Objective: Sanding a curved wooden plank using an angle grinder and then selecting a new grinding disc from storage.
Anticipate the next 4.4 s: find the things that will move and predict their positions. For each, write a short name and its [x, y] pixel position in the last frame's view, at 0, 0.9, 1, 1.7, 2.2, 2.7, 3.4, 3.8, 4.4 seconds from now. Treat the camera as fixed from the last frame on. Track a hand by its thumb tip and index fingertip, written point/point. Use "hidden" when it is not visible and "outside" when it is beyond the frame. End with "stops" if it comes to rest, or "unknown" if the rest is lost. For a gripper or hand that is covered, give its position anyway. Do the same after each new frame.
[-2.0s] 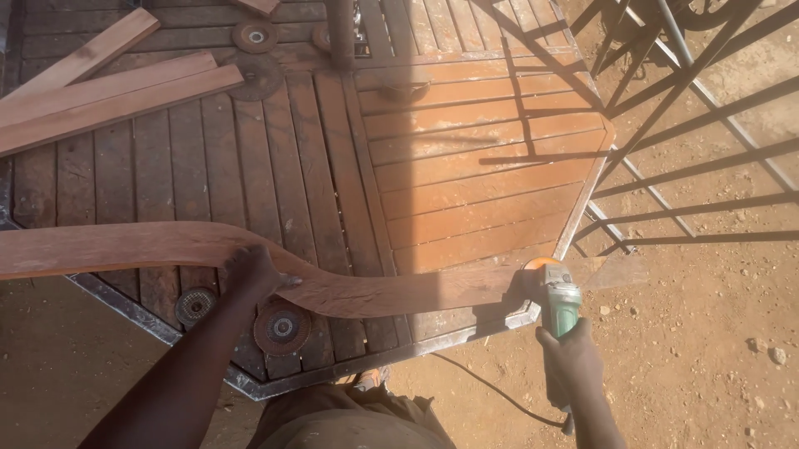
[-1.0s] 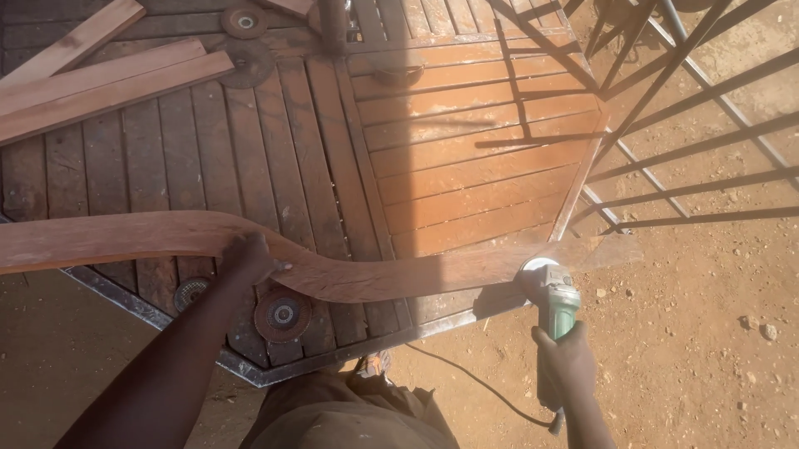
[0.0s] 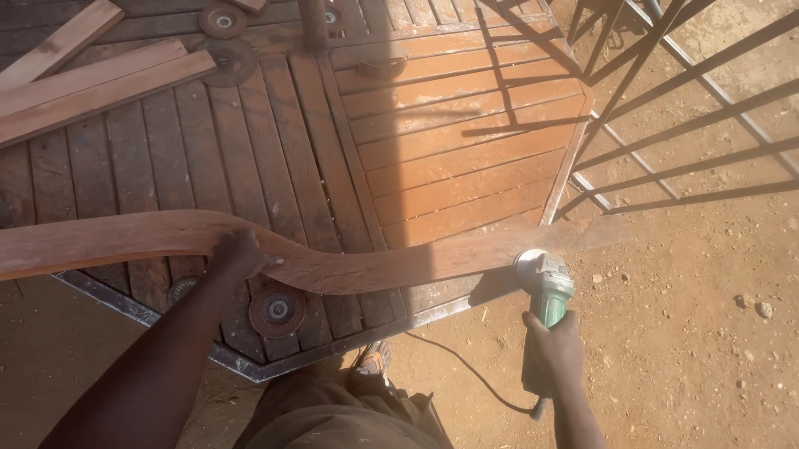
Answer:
green angle grinder: [548, 303] [516, 306] [485, 306] [411, 327] [288, 334] [368, 325] [381, 318] [286, 310] [473, 303]
long curved wooden plank: [300, 267] [290, 261] [289, 260] [289, 259] [284, 257] [283, 259] [281, 260] [278, 256] [283, 263]
left hand: [287, 263]/[248, 243] [276, 260]/[243, 240] [267, 259]/[249, 252] [199, 245]/[158, 226] [197, 244]/[157, 227] [195, 243]/[156, 228] [191, 243]/[154, 227] [189, 242]/[154, 227] [172, 236]/[144, 232]
right hand: [529, 315]/[552, 326] [495, 315]/[522, 329] [464, 323]/[487, 330] [385, 346]/[409, 359] [267, 374]/[302, 357] [340, 349]/[365, 359] [356, 336]/[378, 349] [273, 350]/[302, 331] [441, 325]/[472, 331]

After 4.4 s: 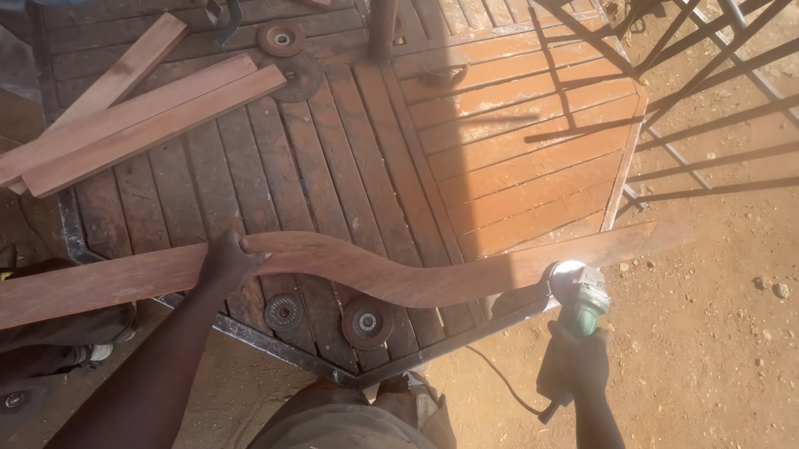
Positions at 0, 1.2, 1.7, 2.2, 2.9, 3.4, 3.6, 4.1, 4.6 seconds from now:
green angle grinder: [579, 314] [560, 311] [444, 313] [603, 288] [714, 271] [618, 291] [696, 284] [600, 308] [710, 288]
long curved wooden plank: [372, 276] [375, 274] [371, 272] [380, 278] [399, 284] [391, 284] [388, 283] [387, 284] [379, 284]
left hand: [269, 255]/[245, 252] [179, 283]/[146, 273] [219, 279]/[184, 280] [463, 298]/[451, 254] [470, 295]/[473, 264] [468, 298]/[469, 269] [466, 298]/[468, 269] [470, 300]/[466, 270] [449, 304]/[447, 272]
right hand: [548, 335]/[579, 340] [538, 329]/[564, 329] [441, 352]/[457, 324] [595, 310]/[617, 303] [698, 284]/[715, 288] [614, 316]/[630, 305] [681, 302]/[699, 301] [600, 334]/[614, 322] [693, 301]/[712, 307]

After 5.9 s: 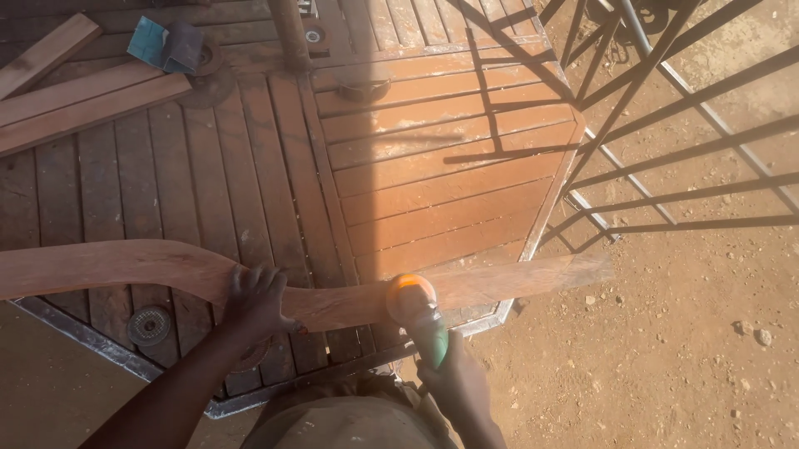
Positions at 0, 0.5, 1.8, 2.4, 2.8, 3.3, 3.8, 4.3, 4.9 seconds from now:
green angle grinder: [427, 331] [577, 306] [515, 311] [538, 307] [508, 312] [485, 315] [515, 324] [506, 327] [658, 306]
right hand: [424, 363]/[443, 351] [556, 321]/[584, 328] [495, 329]/[519, 335] [517, 325]/[545, 329] [486, 329]/[514, 330] [471, 340]/[498, 331] [493, 342]/[517, 344] [490, 352]/[515, 342] [632, 313]/[658, 322]

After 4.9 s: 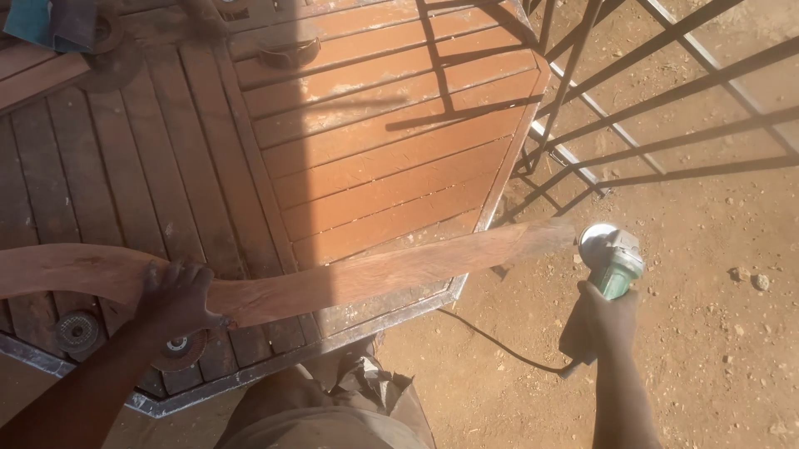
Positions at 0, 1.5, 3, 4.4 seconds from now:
green angle grinder: [612, 278] [585, 285] [596, 262] [567, 263]
long curved wooden plank: [200, 299] [283, 292] [287, 292] [297, 283]
left hand: [230, 328]/[207, 283] [398, 248]/[382, 257] stops
right hand: [583, 287]/[614, 295] [558, 302]/[580, 305] [573, 280]/[599, 280] [548, 283]/[574, 283]

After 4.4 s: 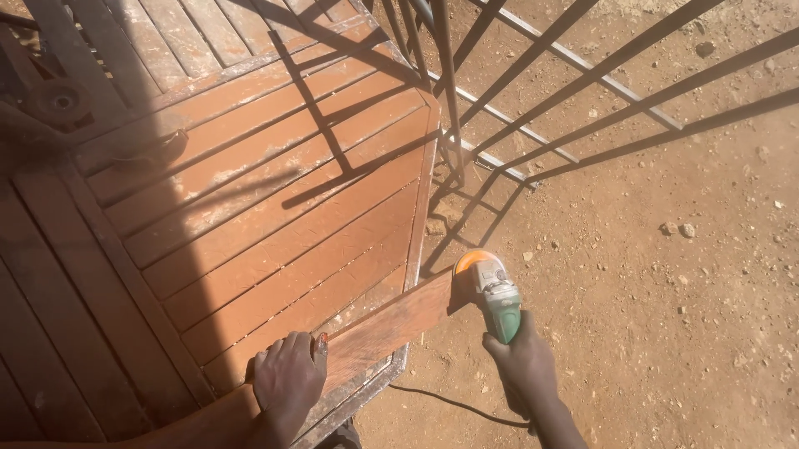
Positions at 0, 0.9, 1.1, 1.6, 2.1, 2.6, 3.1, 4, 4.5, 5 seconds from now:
green angle grinder: [501, 308] [547, 305] [511, 324] [501, 330] [510, 338] [507, 319] [474, 341] [469, 323] [530, 302] [437, 328]
long curved wooden plank: [212, 422] [215, 423] [219, 418] [233, 407] [238, 402] [230, 408] [231, 408] [225, 414] [204, 433] [179, 446]
left hand: [322, 339]/[310, 351] [319, 340]/[307, 353] [319, 338]/[307, 352] [316, 341]/[308, 350] [317, 340]/[308, 349] [315, 340]/[307, 352] [317, 341]/[307, 353] [316, 338]/[307, 351] [320, 340]/[311, 351] [285, 346]/[283, 350]
right hand: [487, 336]/[513, 326] [529, 324]/[554, 323] [494, 349]/[520, 343] [478, 353]/[501, 350] [489, 354]/[509, 357] [491, 345]/[515, 337] [464, 376]/[485, 355] [462, 356]/[486, 338] [507, 322]/[533, 322] [432, 362]/[455, 346]

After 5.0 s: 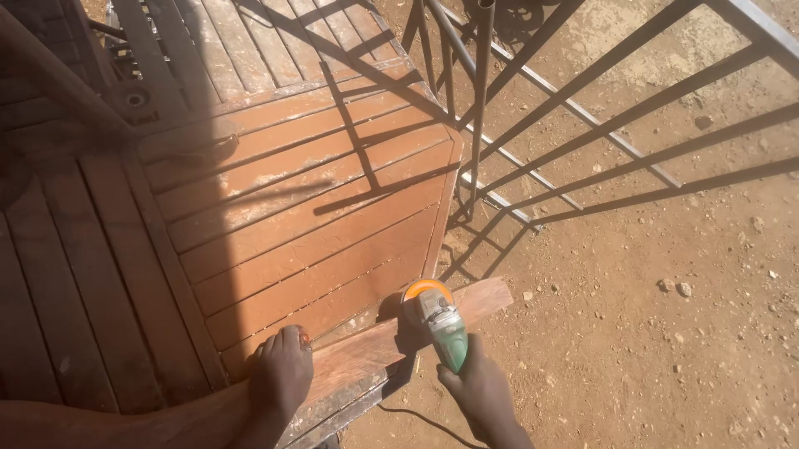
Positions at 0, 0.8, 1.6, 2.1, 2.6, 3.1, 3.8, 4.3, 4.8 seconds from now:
green angle grinder: [448, 337] [340, 392] [351, 384] [323, 426] [387, 417] [431, 402] [388, 418] [536, 348] [456, 374]
long curved wooden plank: [194, 422] [135, 448] [99, 445] [101, 438] [92, 443] outside outside outside outside
left hand: [302, 341]/[299, 343] [208, 346]/[205, 354] outside/[25, 440] outside/[23, 443] [150, 431]/[111, 428] [222, 423]/[188, 416] [267, 420]/[238, 400] [278, 416]/[260, 399] [272, 416]/[262, 396]
right hand: [441, 368]/[464, 356] [351, 433]/[369, 405] [334, 422]/[363, 408] outside outside/[398, 439] [414, 437]/[443, 424] outside/[405, 433] [517, 368]/[545, 369] [444, 408]/[470, 388]

